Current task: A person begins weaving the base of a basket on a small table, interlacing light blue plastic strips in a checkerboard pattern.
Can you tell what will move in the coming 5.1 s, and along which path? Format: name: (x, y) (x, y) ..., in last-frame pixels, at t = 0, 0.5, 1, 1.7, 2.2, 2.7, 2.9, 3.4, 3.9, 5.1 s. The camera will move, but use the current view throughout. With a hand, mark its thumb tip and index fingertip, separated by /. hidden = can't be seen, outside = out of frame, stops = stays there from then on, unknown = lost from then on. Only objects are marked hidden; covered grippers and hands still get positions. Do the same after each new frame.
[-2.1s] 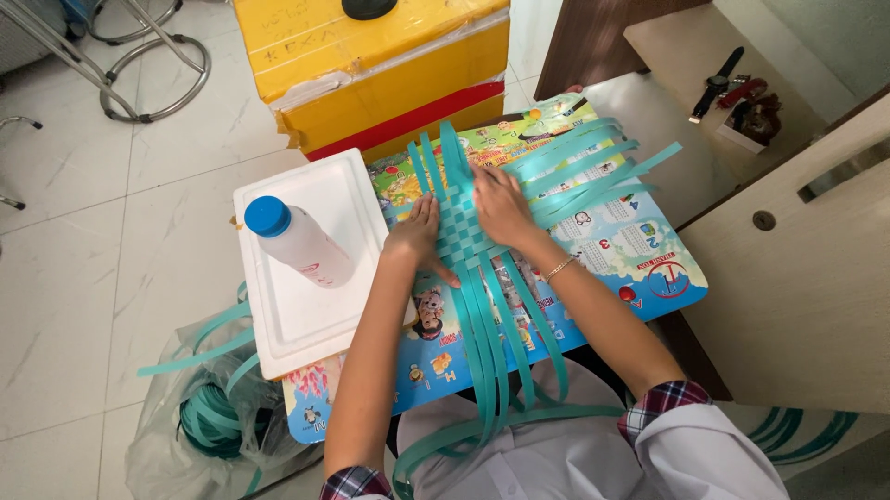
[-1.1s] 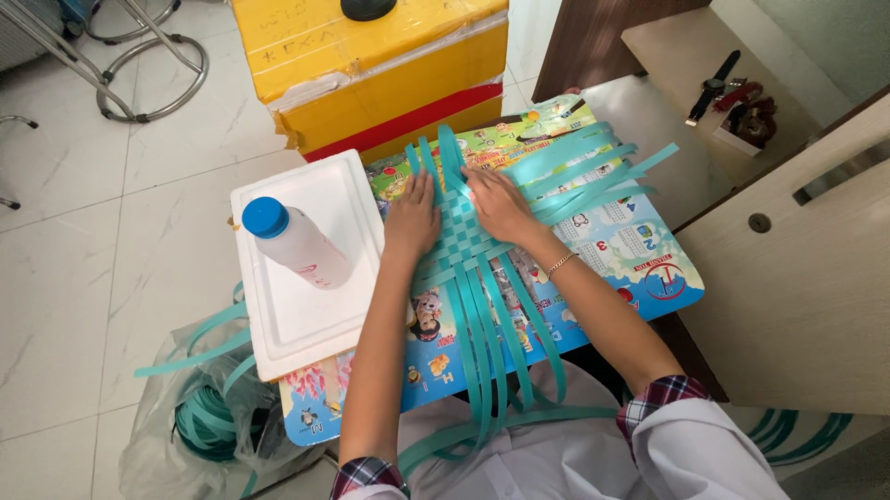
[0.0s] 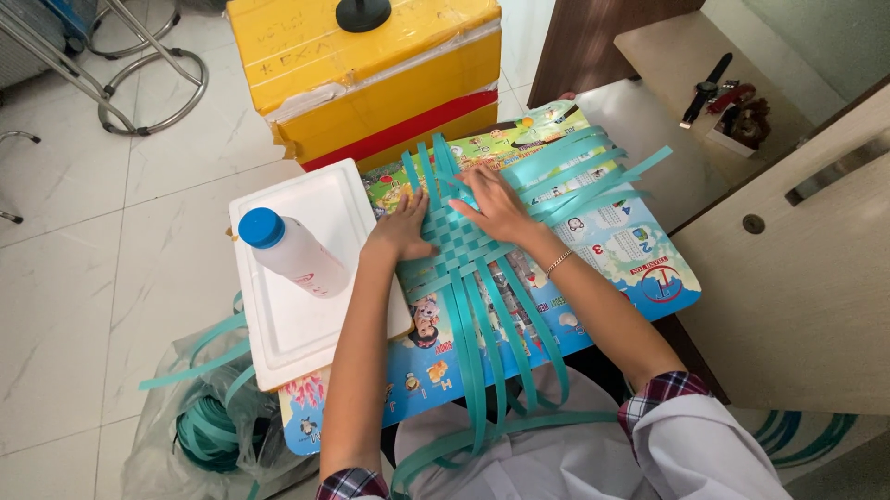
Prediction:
light blue plastic strip: hidden hidden hidden hidden hidden hidden hidden hidden (536, 305) (565, 299)
left hand: (439, 250)/(428, 195) (450, 279)/(428, 197) (450, 278)/(432, 192) (453, 276)/(439, 198) (452, 275)/(442, 197) (457, 276)/(445, 197) (457, 276)/(443, 197) (461, 209)/(461, 176) (469, 196)/(475, 175) (484, 199)/(481, 173)
right hand: (451, 199)/(463, 190) (447, 204)/(456, 197) (453, 212)/(456, 197) (460, 210)/(456, 198) (467, 203)/(461, 188) (519, 299)/(527, 290) (518, 296)/(522, 287) (516, 287)/(524, 285) (505, 270)/(518, 276) (552, 275)/(555, 287)

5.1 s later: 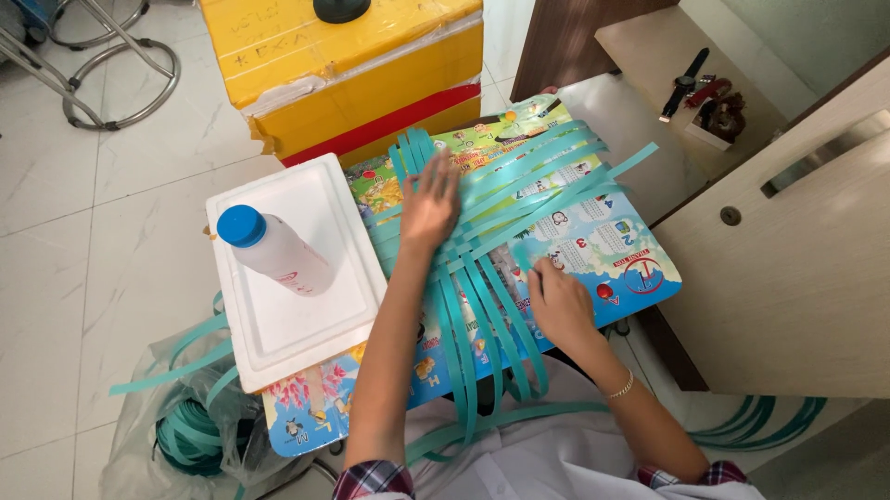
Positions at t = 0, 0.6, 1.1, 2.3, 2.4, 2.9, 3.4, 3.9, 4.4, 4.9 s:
light blue plastic strip: (545, 294) (555, 318) (546, 315) (561, 309) (560, 312) (551, 313) (557, 309) (557, 310) (551, 297) (552, 285)
light blue plastic strip: (556, 201) (556, 201) (548, 204) (557, 202) (565, 193) (559, 201) (547, 195) (547, 185) (555, 186) (554, 186)
left hand: (464, 195)/(460, 170) (504, 297)/(505, 291) (486, 229)/(498, 217) (462, 182)/(480, 180) (464, 182)/(483, 183) (483, 229)/(479, 207) (475, 227)/(473, 217) (483, 207)/(479, 206) (443, 179)/(443, 170) (471, 197)/(471, 186)
right hand: (532, 271)/(536, 282) (522, 263)/(517, 262) (517, 257)/(513, 250) (478, 209)/(481, 189) (491, 192)/(501, 179) (514, 189)/(496, 201) (509, 228)/(506, 238) (498, 228)/(499, 235) (507, 195)/(497, 192) (486, 200)/(486, 197)

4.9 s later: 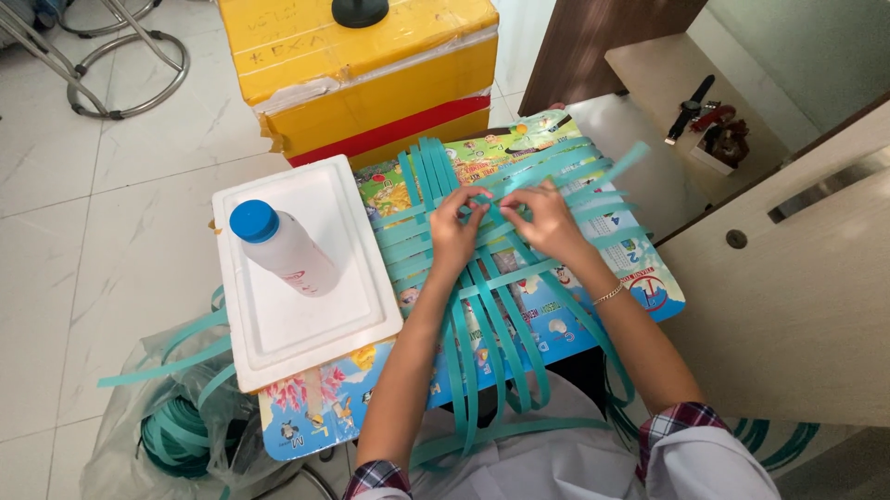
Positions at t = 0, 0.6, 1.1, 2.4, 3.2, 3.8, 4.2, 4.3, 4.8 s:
light blue plastic strip: (563, 296) (559, 289) (552, 298) (515, 300) (520, 299) stops
light blue plastic strip: (573, 197) (549, 226) stops
left hand: (487, 204)/(488, 193) (484, 225)/(488, 206) (484, 220)/(483, 206) (467, 220)/(459, 207) (487, 215)/(477, 200) (494, 219)/(488, 185) (507, 222)/(500, 182) (507, 223)/(499, 184) (512, 225)/(515, 206)
right hand: (502, 208)/(502, 205) (501, 202)/(498, 202) (486, 192)/(484, 193) (475, 190)/(480, 188) (491, 174)/(496, 181) (552, 185)/(546, 192) (551, 193)/(543, 182) (556, 190)/(550, 181) (516, 146)/(521, 131)

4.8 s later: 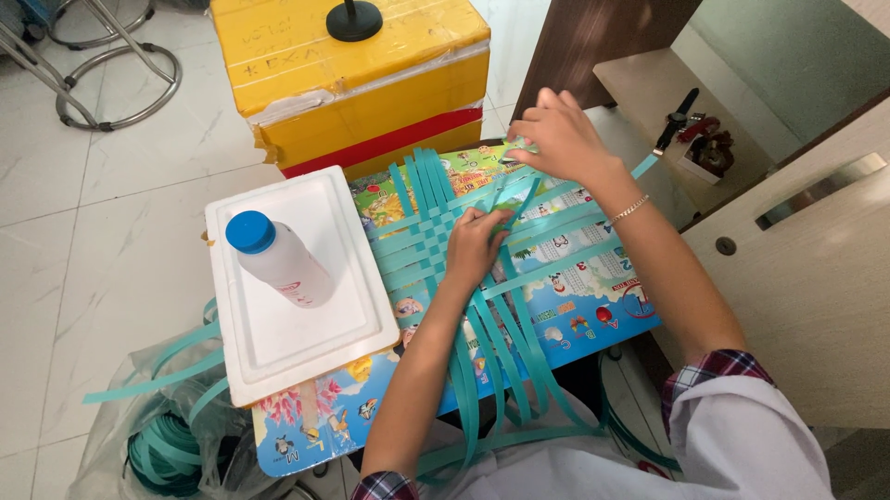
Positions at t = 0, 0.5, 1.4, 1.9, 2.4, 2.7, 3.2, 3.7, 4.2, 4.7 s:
light blue plastic strip: (520, 303) (522, 306) (524, 303) (522, 303) (531, 302) (533, 300) (539, 302) (544, 302) (544, 302) (568, 336)
left hand: (507, 234)/(510, 216) (500, 233)/(491, 229) (499, 233)/(476, 207) (500, 234)/(493, 199) (513, 238)/(516, 223) (514, 236)/(505, 211) (523, 247)/(518, 214) (516, 244)/(519, 216) (519, 240)/(514, 211) (553, 317)/(564, 315)
right hand: (511, 157)/(515, 143) (525, 171)/(527, 175) (502, 197)/(501, 189) (496, 180)/(496, 188) (512, 177)/(499, 182) (525, 193)/(516, 187) (513, 173)/(518, 180) (511, 168)/(514, 175) (518, 175)/(506, 178) (522, 185)/(508, 188)

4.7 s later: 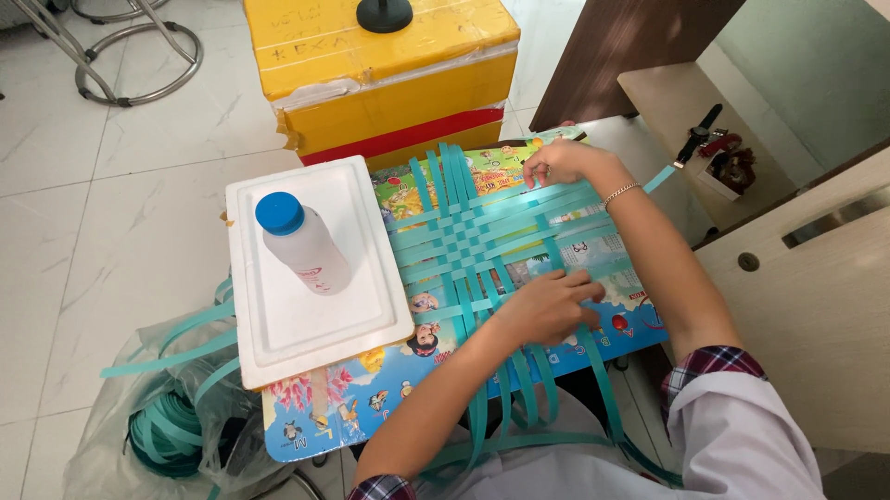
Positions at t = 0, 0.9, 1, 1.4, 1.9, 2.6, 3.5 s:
light blue plastic strip: (587, 340) (578, 322) (578, 322) (571, 331) (527, 279) (515, 286) (528, 289)
left hand: (573, 320)/(584, 319) (579, 295)/(585, 301) (577, 296)/(584, 302) (578, 302)/(583, 302) (594, 388)/(586, 365) (551, 352)/(556, 348) (472, 341)/(457, 306)
right hand: (545, 187)/(531, 189) (552, 191)/(536, 192) (559, 189)/(546, 189) (566, 184)/(558, 187) (489, 119)/(485, 118) (479, 157)/(475, 132) (538, 268)/(527, 250)

